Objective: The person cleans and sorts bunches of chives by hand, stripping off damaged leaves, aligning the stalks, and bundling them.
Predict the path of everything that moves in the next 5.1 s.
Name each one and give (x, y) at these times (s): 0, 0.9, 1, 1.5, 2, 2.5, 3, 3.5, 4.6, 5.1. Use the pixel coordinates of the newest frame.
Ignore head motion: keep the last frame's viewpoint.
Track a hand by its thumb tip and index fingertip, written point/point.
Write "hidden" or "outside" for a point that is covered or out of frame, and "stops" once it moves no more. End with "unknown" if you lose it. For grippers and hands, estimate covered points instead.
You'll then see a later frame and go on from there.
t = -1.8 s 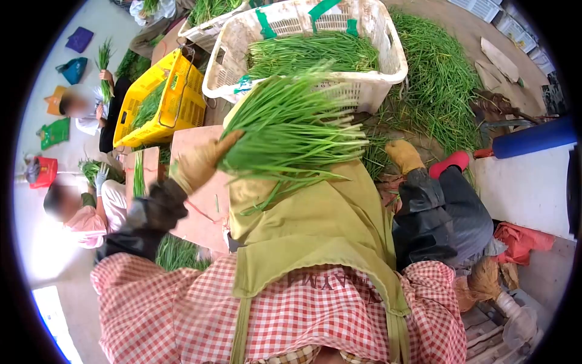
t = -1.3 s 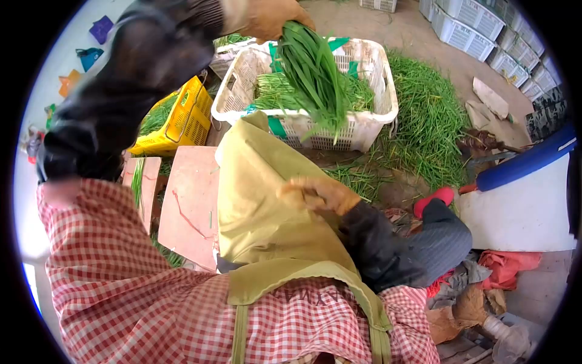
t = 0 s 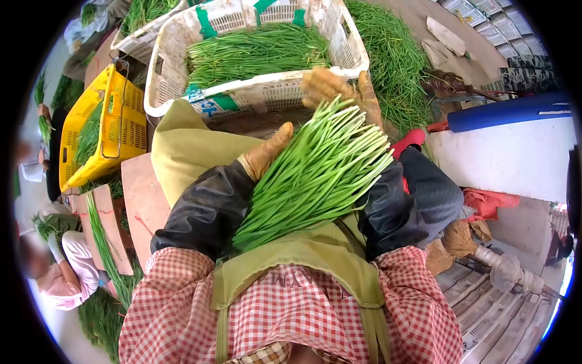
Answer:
bunch of green chives: (314, 173) (313, 181) (311, 179) (313, 188) (321, 190) (313, 184) (332, 208) (335, 201) (303, 206) (315, 211)
left hand: (291, 127)/(319, 143) (295, 167)/(314, 172) (293, 166)/(315, 169) (306, 114)/(334, 147) (320, 139)/(340, 153) (317, 138)/(332, 146) (355, 180)/(357, 182) (333, 157)/(332, 164) (277, 124)/(295, 133) (335, 172)/(328, 174)
right hand: (369, 71)/(317, 70) (397, 99)/(380, 107) (413, 124)/(379, 126) (385, 116)/(339, 110) (426, 121)/(384, 110) (376, 170)/(360, 165) (376, 164)/(364, 132) (371, 160)/(357, 148) (346, 154)/(336, 133) (354, 155)/(349, 148)

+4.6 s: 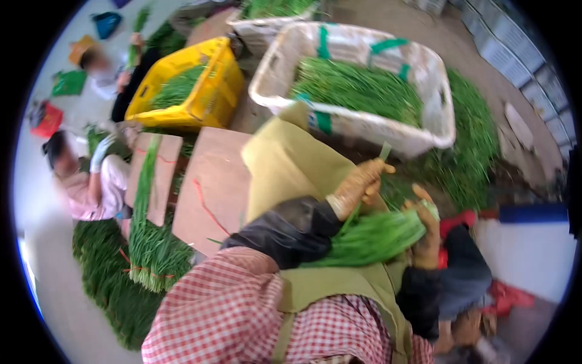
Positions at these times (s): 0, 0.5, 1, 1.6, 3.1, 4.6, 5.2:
bunch of green chives: (373, 237) (377, 245) hidden (395, 112) (388, 119) (391, 115) (393, 116)
left hand: (382, 161)/(390, 175) (409, 218)/(399, 219) (416, 115)/(433, 146) (380, 153)/(395, 164) (391, 170)/(394, 177) stops
right hand: (423, 206)/(418, 188) (426, 210)/(423, 204) (507, 104)/(509, 90) (400, 144)/(393, 162) (404, 101)/(402, 110) (405, 73)/(402, 73) (438, 73)/(442, 73)

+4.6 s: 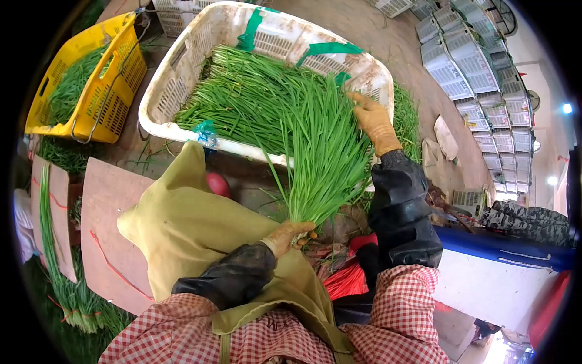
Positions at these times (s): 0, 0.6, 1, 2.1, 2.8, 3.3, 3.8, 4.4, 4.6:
bunch of green chives: (323, 155) (326, 159) (323, 160) (346, 221) (234, 239) (240, 218) (235, 205) (259, 220) (262, 224)
left hand: (312, 224)/(314, 230) (315, 225)/(314, 233) (313, 225)/(313, 230) (302, 268)/(299, 255) (139, 281)/(136, 272) (152, 267)/(137, 256) (157, 265)/(153, 238) (164, 271)/(155, 255) (157, 266)/(161, 252)
right hand: (354, 106)/(349, 101) (398, 113)/(400, 112) (352, 114)/(349, 107) (383, 205)/(379, 207) (327, 240)/(329, 235) (382, 239)/(374, 236) (329, 258)/(317, 252) (375, 242)/(355, 255) (408, 234)/(392, 253)

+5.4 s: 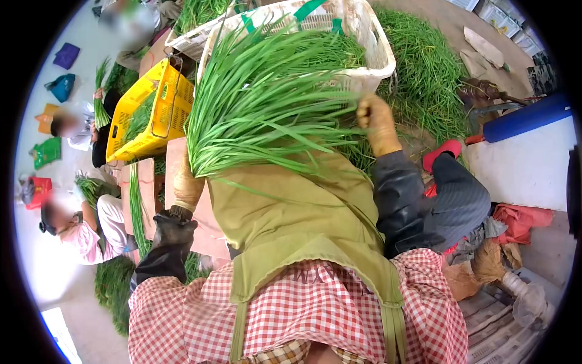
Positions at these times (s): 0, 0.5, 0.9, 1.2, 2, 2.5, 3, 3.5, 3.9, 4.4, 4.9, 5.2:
bunch of green chives: (264, 109) (257, 113) (260, 108) (260, 113) (262, 141) (261, 134) (336, 144) (356, 134) (308, 108) (245, 186) (274, 177) (282, 179)
left hand: (204, 164)/(195, 143) (200, 163)/(187, 140) (205, 162)/(189, 138) (207, 161)/(191, 139) (186, 120)/(198, 88) (197, 89)/(224, 67) (291, 55)/(331, 44) (352, 103)/(325, 70) (322, 73)/(337, 82) (245, 216)/(260, 209) (280, 195)/(293, 188) (281, 193)/(301, 187)
right hand: (366, 94)/(365, 104) (397, 108)/(390, 111) (377, 112)/(369, 132) (336, 112)/(332, 123) (412, 45)/(412, 35) (420, 148)/(426, 143) (330, 59)/(291, 81) (352, 66)/(344, 60) outside/(368, 3) (370, 75)/(372, 70) (372, 134)/(376, 124) (302, 143)/(302, 132)

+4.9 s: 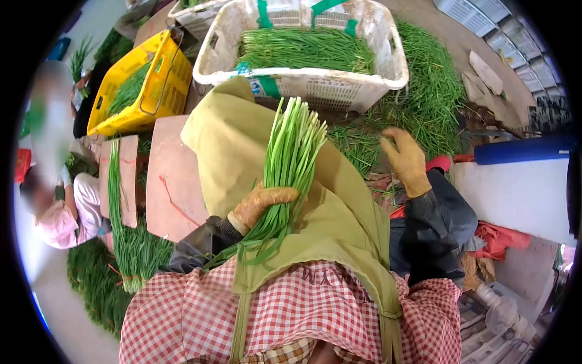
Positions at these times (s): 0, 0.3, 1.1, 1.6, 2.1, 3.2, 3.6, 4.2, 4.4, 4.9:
bunch of green chives: (286, 173) (293, 175) (285, 178) (290, 176) (287, 184) (289, 180) (294, 166) (308, 179) (326, 169) (320, 174)
left hand: (294, 194)/(304, 186) (298, 192)/(312, 187) (278, 182)/(295, 183) (270, 185)/(290, 188) (266, 153)/(280, 128) (303, 192)/(320, 176) (286, 175)/(312, 178) (315, 166)/(311, 123) (321, 165)/(318, 136) (311, 164)/(312, 140)
right hand: (383, 142)/(386, 133) (317, 141)/(317, 129) (320, 139)/(322, 117) (368, 141)/(332, 134) (349, 120)/(332, 113) (318, 116)/(312, 105) (380, 96)/(344, 93) (361, 120)/(341, 114) (360, 113)/(337, 114) (331, 121)/(326, 116)

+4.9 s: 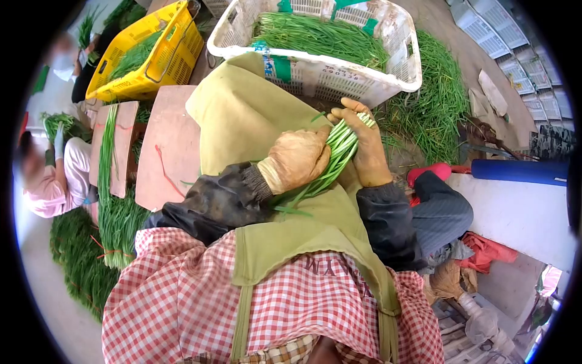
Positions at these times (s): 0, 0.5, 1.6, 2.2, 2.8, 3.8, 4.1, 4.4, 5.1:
bunch of green chives: (332, 159) (485, 75) (102, 217) (167, 182) (174, 180) (174, 168) (169, 176) (156, 193) (156, 193)
red tying string: (166, 174) (166, 174) (166, 174) (134, 173) (135, 161) (188, 159) (188, 159) (188, 159) hidden
left hand: (324, 148)/(328, 125) (297, 74)/(300, 43) (28, 222)/(29, 206) (143, 183)/(131, 166) (167, 157)/(136, 153) (169, 169)/(144, 164) (176, 169)/(140, 159) (186, 98)/(163, 79) (239, 5)/(236, 3)

